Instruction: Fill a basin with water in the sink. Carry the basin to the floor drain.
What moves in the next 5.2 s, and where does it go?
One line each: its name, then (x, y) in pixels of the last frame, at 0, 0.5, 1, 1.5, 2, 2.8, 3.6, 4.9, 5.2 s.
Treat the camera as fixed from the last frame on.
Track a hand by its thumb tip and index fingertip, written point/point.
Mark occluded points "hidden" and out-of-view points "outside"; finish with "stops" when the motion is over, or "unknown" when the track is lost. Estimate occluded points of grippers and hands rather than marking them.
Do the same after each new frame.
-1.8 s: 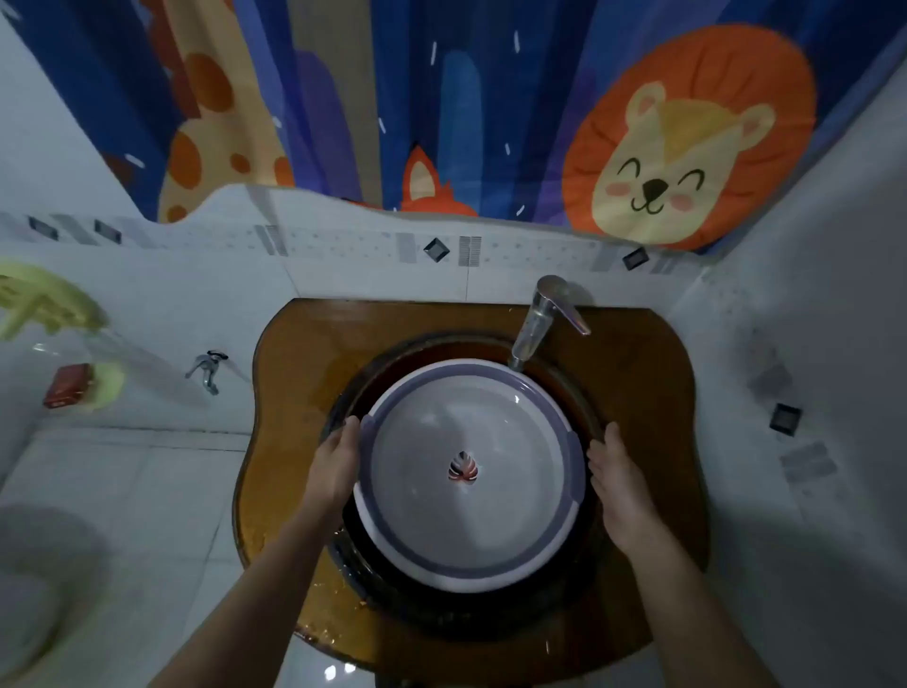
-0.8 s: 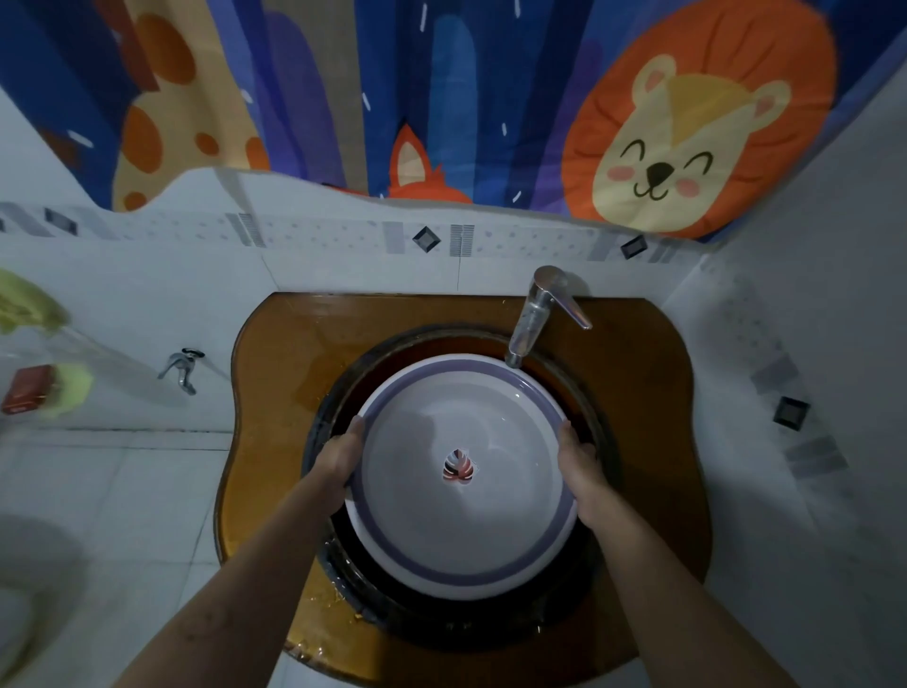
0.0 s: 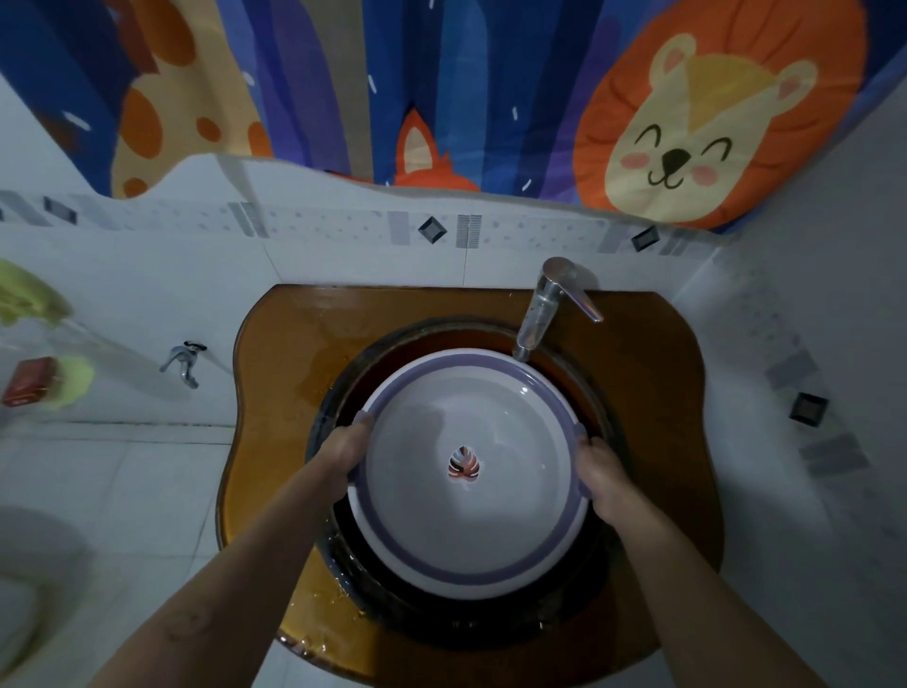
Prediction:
white basin with purple rim: (469, 472) (476, 471) (481, 485) (466, 495) (448, 517) (382, 518) (254, 583) outside outside
left hand: (369, 412)/(383, 441) (367, 405)/(361, 456) (354, 416)/(374, 438) (336, 421)/(357, 452) (305, 429)/(332, 458) (218, 420)/(248, 443) outside/(33, 604) outside outside
right hand: (581, 425)/(571, 444) (593, 430)/(583, 434) (596, 421)/(579, 433) (580, 428)/(562, 443) (571, 441)/(549, 458) (531, 423)/(509, 439) (377, 389)/(370, 412) outside outside

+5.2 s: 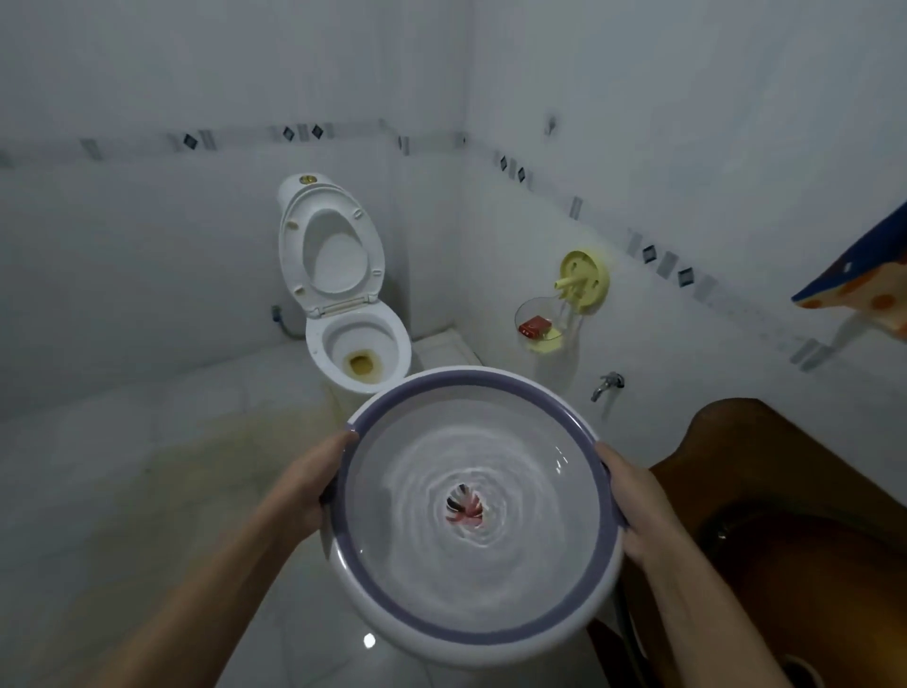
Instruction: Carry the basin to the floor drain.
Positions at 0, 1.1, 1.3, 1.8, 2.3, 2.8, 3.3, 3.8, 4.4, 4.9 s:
white basin with purple rim: (472, 514) (454, 529) (451, 543) (450, 563) (452, 573) (453, 582) (440, 590) (434, 602) (439, 610) (436, 614)
left hand: (364, 433)/(376, 448) (346, 480)/(359, 493) (355, 497)/(367, 509) (373, 526)/(383, 539) (391, 536)/(398, 545) (400, 552)/(407, 564) (392, 561)/(396, 572) (386, 567)/(389, 582) (393, 571)/(393, 589) (394, 573)/(391, 591)
right hand: (589, 444)/(570, 465) (541, 459)/(531, 480) (534, 479)/(525, 497) (519, 520)/(511, 537) (509, 532)/(501, 545) (507, 546)/(499, 557) (496, 564)/(486, 576) (491, 575)/(480, 589) (494, 588)/(487, 602) (493, 594)/(485, 610)

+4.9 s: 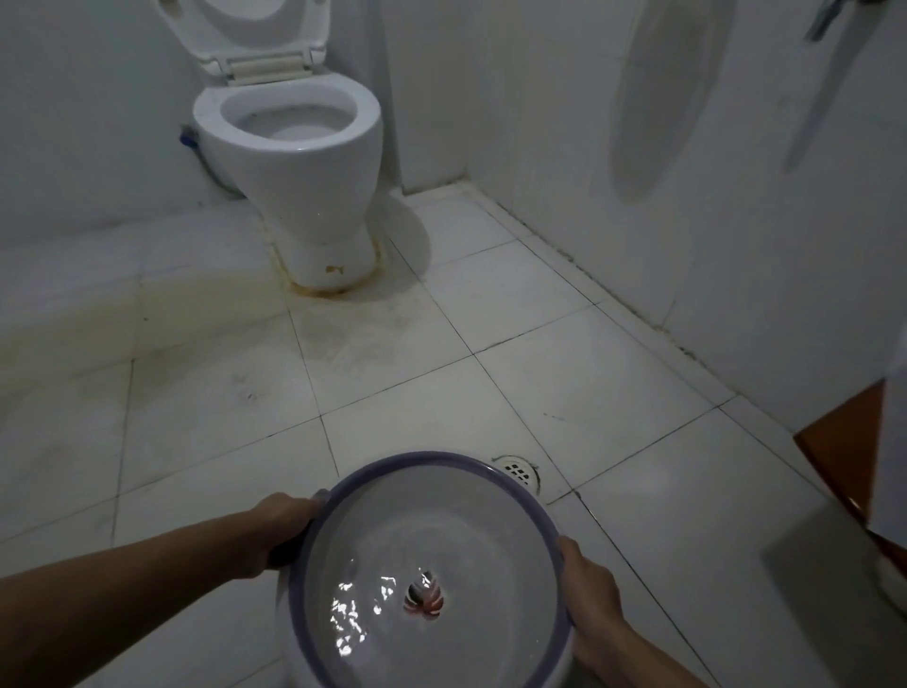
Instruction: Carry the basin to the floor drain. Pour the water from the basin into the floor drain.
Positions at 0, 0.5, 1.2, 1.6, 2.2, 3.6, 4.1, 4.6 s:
left hand: (327, 493)/(319, 532) (329, 490)/(319, 530) (332, 480)/(322, 519) (333, 480)/(323, 520) (335, 479)/(322, 518) (340, 475)/(326, 511) (337, 470)/(326, 508) (336, 468)/(323, 506)

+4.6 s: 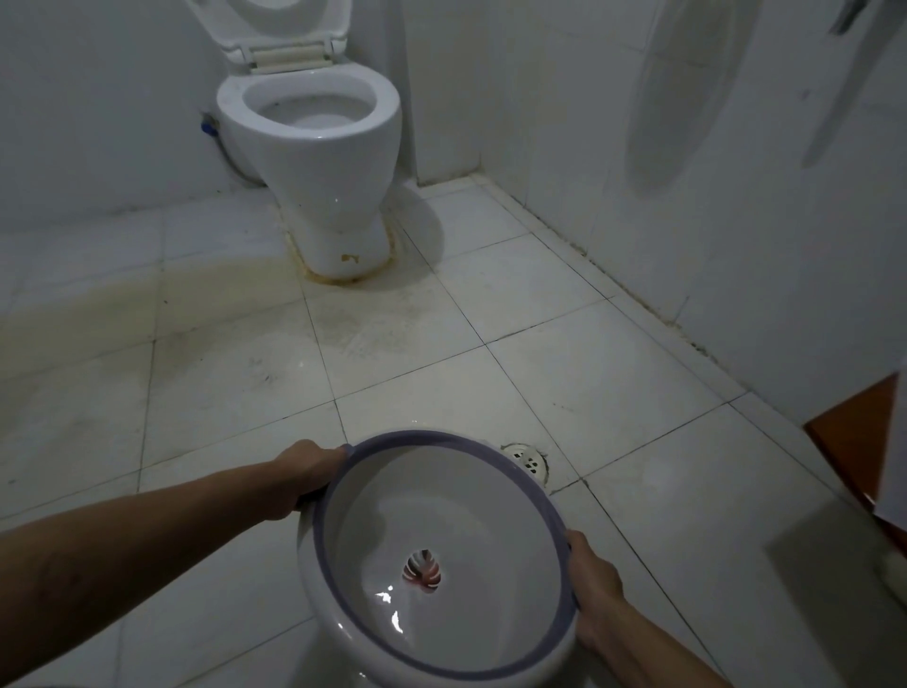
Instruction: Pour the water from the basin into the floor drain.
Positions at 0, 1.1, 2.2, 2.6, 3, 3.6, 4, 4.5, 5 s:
left hand: (352, 447)/(338, 483) (352, 439)/(337, 473) (349, 433)/(334, 467) (351, 432)/(336, 464) stops
right hand: (560, 538)/(545, 570) (563, 539)/(549, 562) (562, 537)/(548, 559) (562, 539)/(545, 559) (561, 539)/(543, 555) stops

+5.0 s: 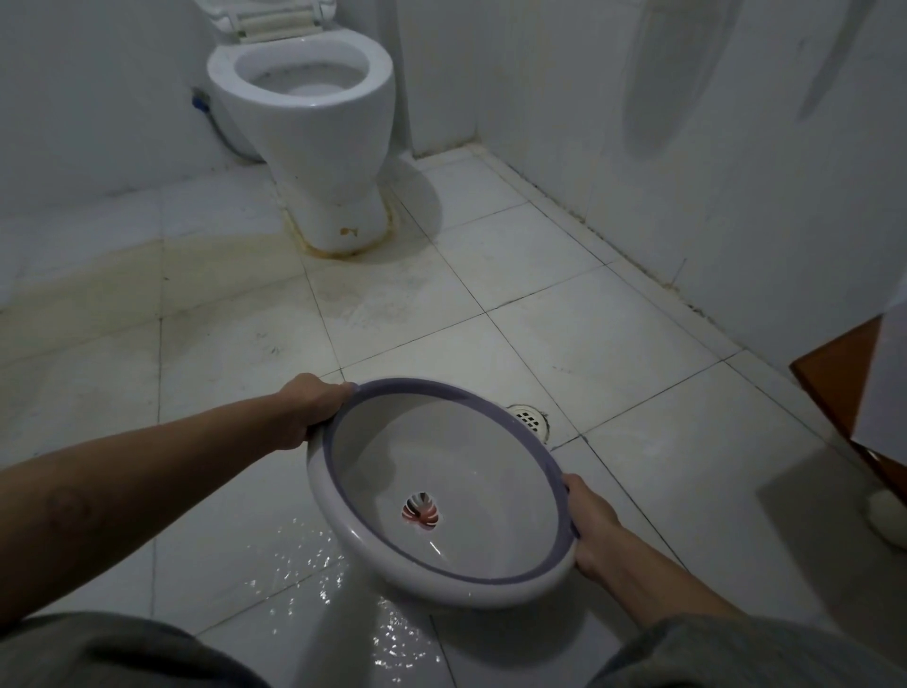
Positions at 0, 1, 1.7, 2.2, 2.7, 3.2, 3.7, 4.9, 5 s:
white basin with purple rim: (441, 495) (437, 492) (437, 490) (437, 488) (436, 488) (437, 486) (437, 483) stops
left hand: (361, 387)/(347, 416) (361, 389)/(346, 411) (364, 385)/(346, 405) (366, 385)/(349, 402) (367, 384)/(348, 399) (367, 378)/(349, 393) (367, 377)/(349, 389) (362, 367)/(350, 376) (361, 367)/(351, 376)
right hand: (556, 482)/(541, 499) (550, 488)/(534, 502) (549, 487)/(532, 499) (545, 487)/(529, 497) (538, 488)/(524, 497) (541, 490)/(527, 493) (537, 484)/(523, 493) (549, 484)/(520, 492) (550, 483)/(521, 491)

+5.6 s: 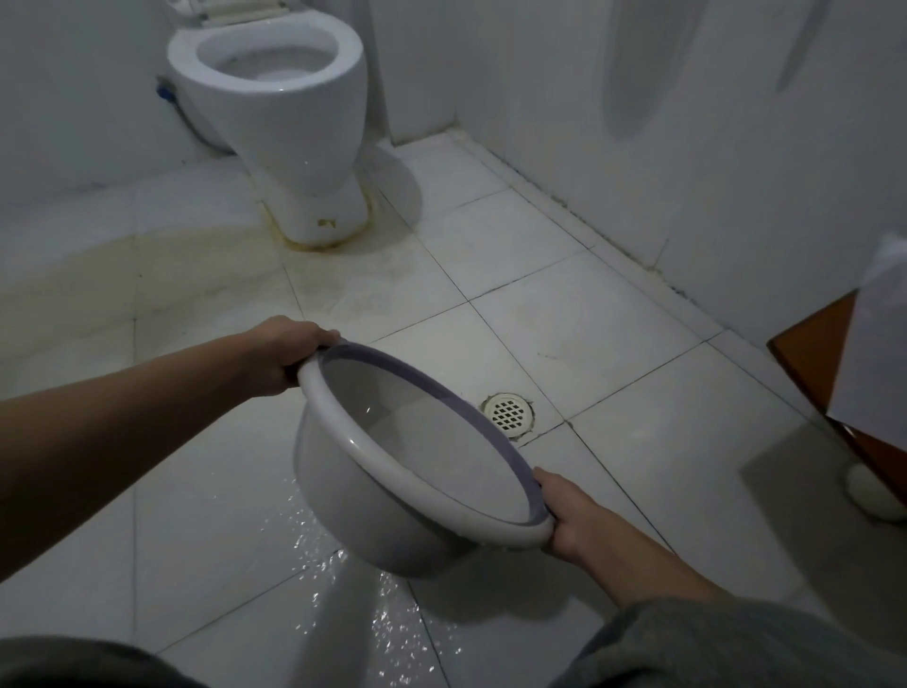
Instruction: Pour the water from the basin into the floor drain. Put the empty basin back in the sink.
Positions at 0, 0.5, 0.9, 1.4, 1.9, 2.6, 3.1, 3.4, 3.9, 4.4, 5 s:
white basin with purple rim: (415, 458) (406, 435) (405, 423) (401, 411) (404, 390) (411, 371) (411, 369) (417, 371) (423, 388) (431, 392) (432, 373)
left hand: (342, 343)/(334, 352) (341, 311)/(342, 321) (359, 301)/(354, 309) (372, 274)/(369, 285) (392, 251)/(391, 260) (433, 220)/(420, 221) (435, 218)/(421, 218) (438, 214)/(425, 218) (394, 252)/(395, 263) (350, 293)/(351, 311) (303, 322)/(321, 334)
right hand: (529, 470)/(501, 480) (517, 462)/(492, 472) (509, 453)/(485, 467) (503, 454)/(477, 471) (496, 448)/(470, 460) (491, 455)/(473, 472) (490, 451)/(484, 478) (491, 455)/(487, 478) (518, 426)/(492, 443) (556, 376)/(541, 406) (569, 296)/(552, 334)

